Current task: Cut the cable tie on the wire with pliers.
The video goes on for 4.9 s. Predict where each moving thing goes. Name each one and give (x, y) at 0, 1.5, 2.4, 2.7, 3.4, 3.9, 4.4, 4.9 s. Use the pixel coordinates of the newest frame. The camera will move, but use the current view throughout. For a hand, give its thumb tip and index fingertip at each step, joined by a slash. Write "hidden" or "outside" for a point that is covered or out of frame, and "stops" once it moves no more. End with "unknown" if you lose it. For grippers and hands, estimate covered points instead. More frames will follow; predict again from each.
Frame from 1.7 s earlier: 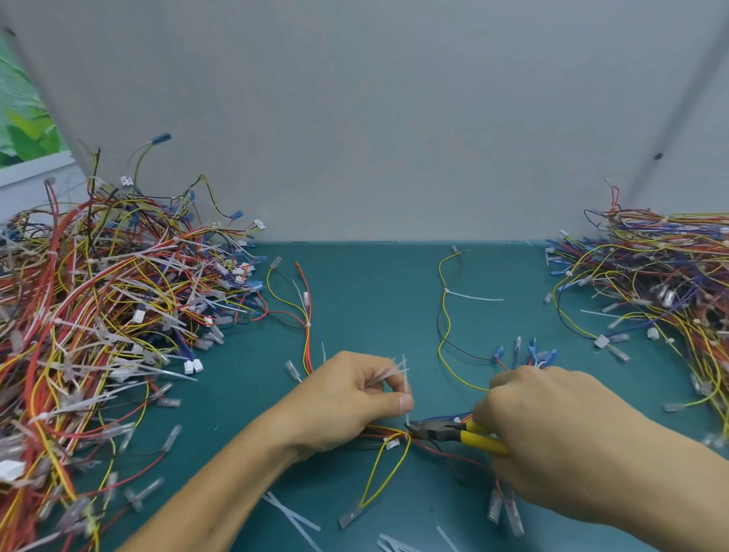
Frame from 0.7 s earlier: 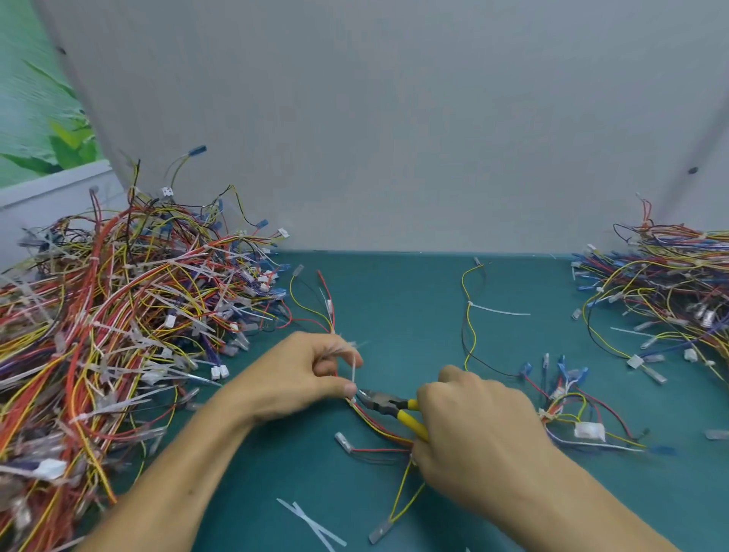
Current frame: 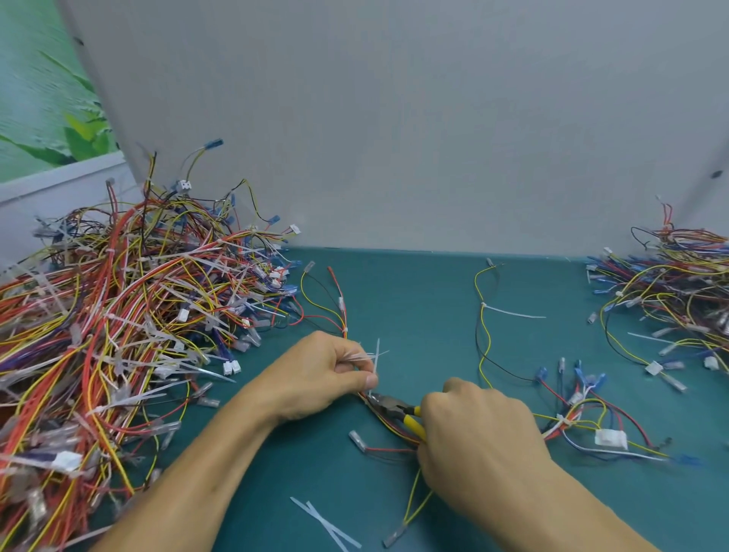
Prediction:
yellow-handled cutting pliers: (407, 414) (438, 408) (388, 355) (386, 356) (380, 355) (484, 303) (442, 385) (431, 453)
red and yellow wire harness: (412, 442) (450, 467) (466, 469) (467, 471) (440, 462) (476, 479) (476, 473) (461, 494)
bunch of white cable tie offcuts: (361, 357) (310, 291) (335, 305) (336, 304) (334, 304) (323, 280) (325, 256) (420, 376)
left hand: (375, 377)/(369, 385) (320, 317)/(316, 320) (359, 322)/(354, 328) (359, 322)/(354, 328) (358, 320)/(351, 329) (337, 295)/(342, 303) (359, 271)/(359, 272) (435, 390)/(402, 394)
right hand: (423, 418)/(444, 426) (448, 413)/(480, 418) (399, 364)/(414, 365) (394, 362)/(406, 361) (406, 354)/(397, 364) (493, 320)/(504, 319) (481, 398)/(470, 383) (444, 449)/(456, 444)

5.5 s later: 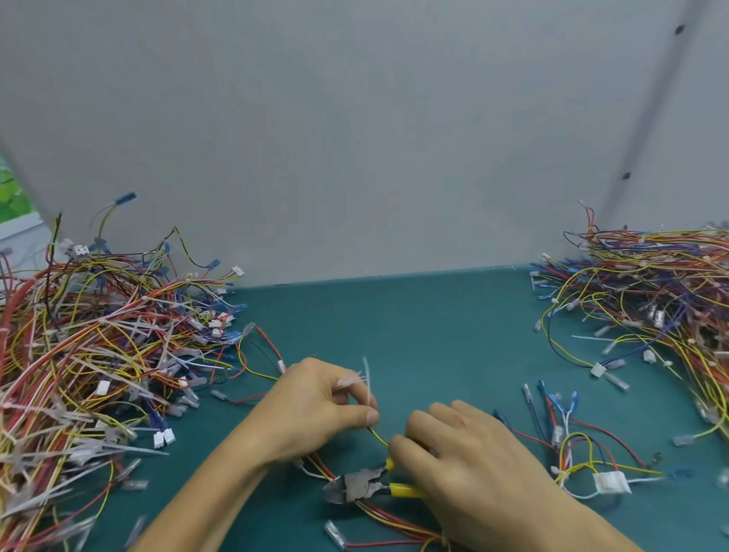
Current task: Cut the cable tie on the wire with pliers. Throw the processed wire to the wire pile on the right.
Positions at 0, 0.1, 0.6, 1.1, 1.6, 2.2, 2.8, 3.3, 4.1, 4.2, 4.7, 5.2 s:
yellow-handled cutting pliers: (387, 484) (392, 484) (419, 440) (412, 445) (410, 448) (410, 450) (453, 374) (547, 334) (543, 396) (555, 341) (517, 286) (506, 288)
red and yellow wire harness: (433, 535) (439, 538) (454, 539) (456, 540) (456, 540) (456, 540) outside outside (455, 500) (457, 443) (426, 370) (425, 363)
bunch of white cable tie offcuts: (349, 381) (343, 384) (333, 395) (334, 394) (336, 396) (337, 396) (371, 478) outside hidden hidden hidden hidden
single white cable tie offcut: hidden hidden hidden hidden hidden hidden hidden outside (347, 457) (350, 428) (359, 402) (359, 402)
left hand: (382, 415)/(374, 417) (377, 411)/(370, 411) (364, 409)/(323, 422) (363, 412)/(338, 424) (367, 414)/(343, 423) (368, 413)/(337, 424) (376, 482)/(368, 521) outside (329, 420)/(322, 420) (331, 377)/(324, 364) (317, 323)/(306, 294) (344, 318)/(349, 283)
right hand: (418, 455)/(424, 467) (421, 482)/(427, 486) (440, 446)/(440, 438) (437, 452)/(437, 449) (431, 451)/(434, 451) (428, 449)/(432, 442) (434, 403)/(460, 374) (496, 341)/(525, 352) (520, 423)/(546, 427) (509, 360)/(535, 366) (465, 299)/(471, 286) (457, 306)/(458, 300)

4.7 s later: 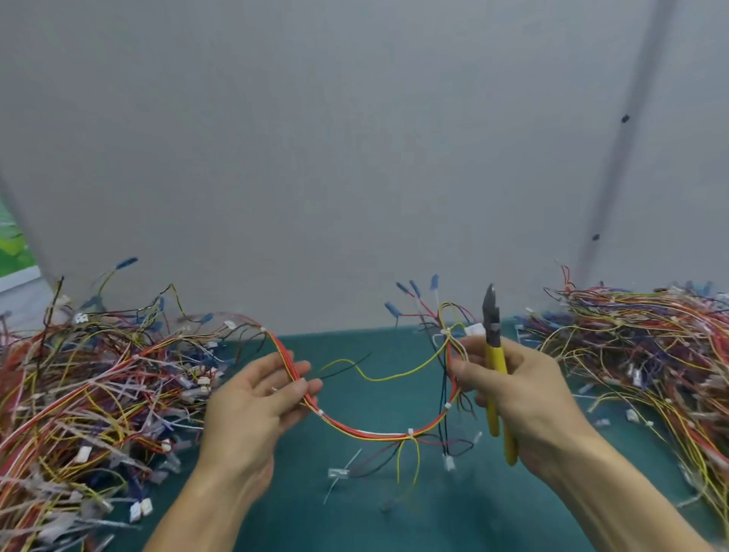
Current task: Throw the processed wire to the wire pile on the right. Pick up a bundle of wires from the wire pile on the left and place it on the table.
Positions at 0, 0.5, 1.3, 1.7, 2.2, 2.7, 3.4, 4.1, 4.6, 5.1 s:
yellow-handled cutting pliers: (494, 351) (485, 352) (531, 342) (571, 331) (651, 226) hidden hidden hidden hidden (448, 482)
red and yellow wire harness: (410, 435) (409, 428) (434, 398) (446, 361) (482, 293) hidden hidden hidden hidden hidden
left hand: (305, 385)/(295, 356) (331, 380)/(336, 347) (318, 360)/(304, 342) (321, 358)/(304, 345) (357, 375)/(360, 379) unknown
right hand: (447, 363)/(451, 350) (440, 368)/(440, 362) (474, 354)/(480, 327) (505, 329)/(525, 310) (550, 227)/(586, 200) unknown

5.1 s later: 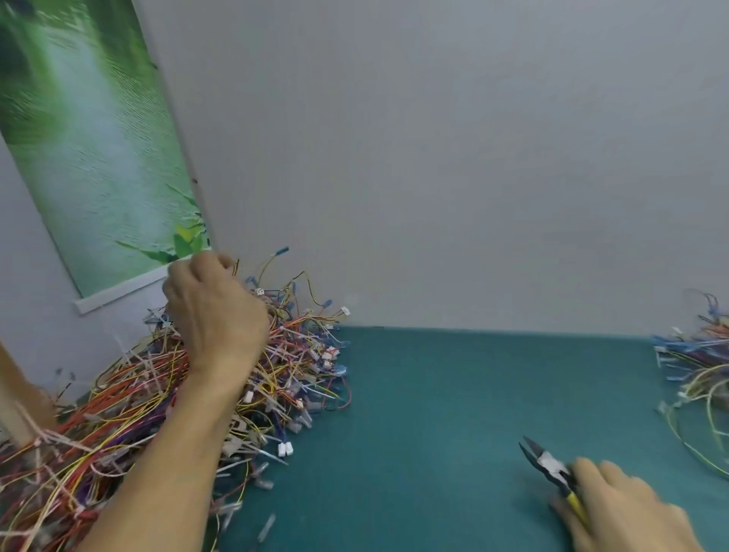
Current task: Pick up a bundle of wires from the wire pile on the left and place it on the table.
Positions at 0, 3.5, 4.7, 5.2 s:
yellow-handled cutting pliers: (571, 494) (593, 466) hidden hidden
left hand: (233, 285)/(216, 262) (408, 221)/(406, 231) unknown
right hand: (522, 466)/(552, 464) (556, 446)/(560, 450) unknown

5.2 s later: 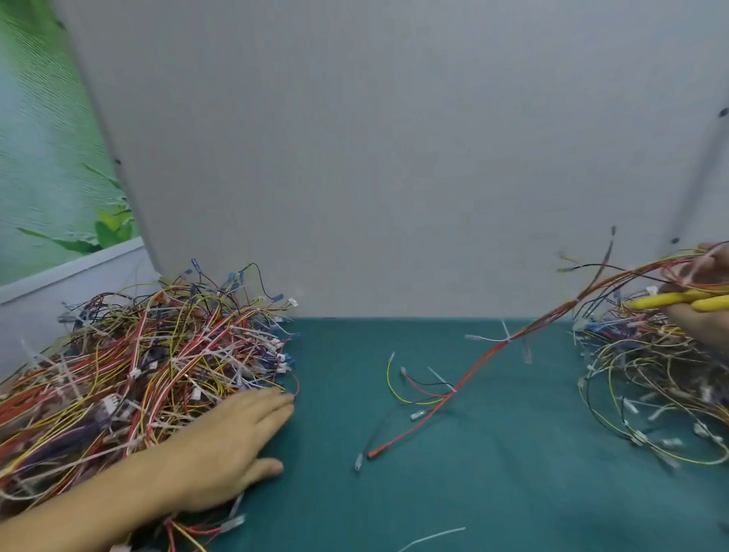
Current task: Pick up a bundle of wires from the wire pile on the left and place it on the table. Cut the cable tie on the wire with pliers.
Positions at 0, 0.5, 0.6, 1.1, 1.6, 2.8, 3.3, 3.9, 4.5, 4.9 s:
yellow-handled cutting pliers: hidden hidden hidden (713, 312) (622, 432) (589, 431) (607, 408) (599, 411) (588, 444) (620, 436)
red and yellow wire harness: hidden hidden hidden (502, 320) (458, 475) (452, 487) (458, 448) (453, 456) (459, 496) (456, 503)

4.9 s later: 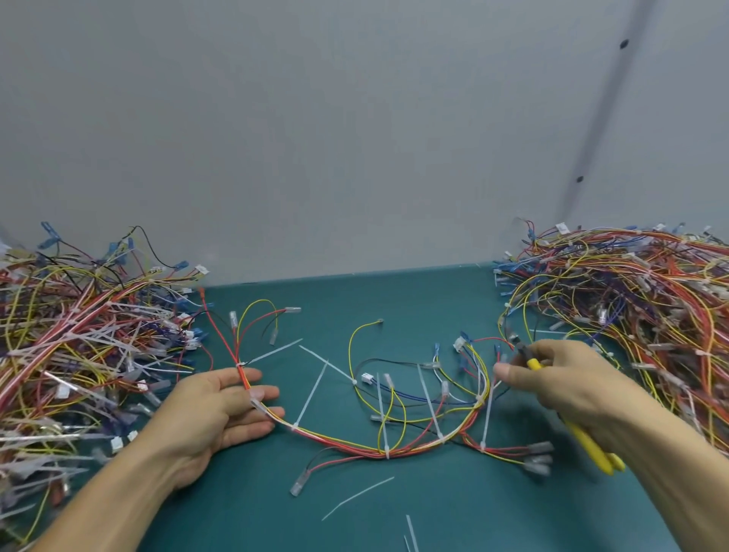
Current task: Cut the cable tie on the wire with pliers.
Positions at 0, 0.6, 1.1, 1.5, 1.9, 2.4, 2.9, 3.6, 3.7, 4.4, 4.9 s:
yellow-handled cutting pliers: (533, 364) (338, 359) (387, 320) (490, 300) (543, 373) (517, 395) (509, 411) (528, 409) (521, 414) (516, 419) (514, 418)
red and yellow wire harness: (386, 454) (391, 463) (380, 463) (379, 460) (378, 460) (425, 448) (338, 459) (423, 442) stops
left hand: (266, 393)/(265, 376) (271, 405)/(268, 379) (259, 406)/(265, 390) (264, 402)/(250, 403) (234, 390)/(242, 391) (415, 453)/(422, 442) (437, 474)/(475, 456) (471, 380)/(465, 373) (465, 381)/(466, 383) (455, 381)/(466, 389) (458, 382)/(465, 391)
right hand: (486, 365)/(509, 377) (348, 368)/(343, 355) (384, 331)/(392, 325) (451, 295)/(442, 288) (505, 364)/(529, 388) (506, 418)/(528, 406) (494, 420)/(500, 409) (527, 414)/(542, 406) (519, 419)/(529, 407) (512, 417)/(516, 398) (509, 418)/(514, 402)

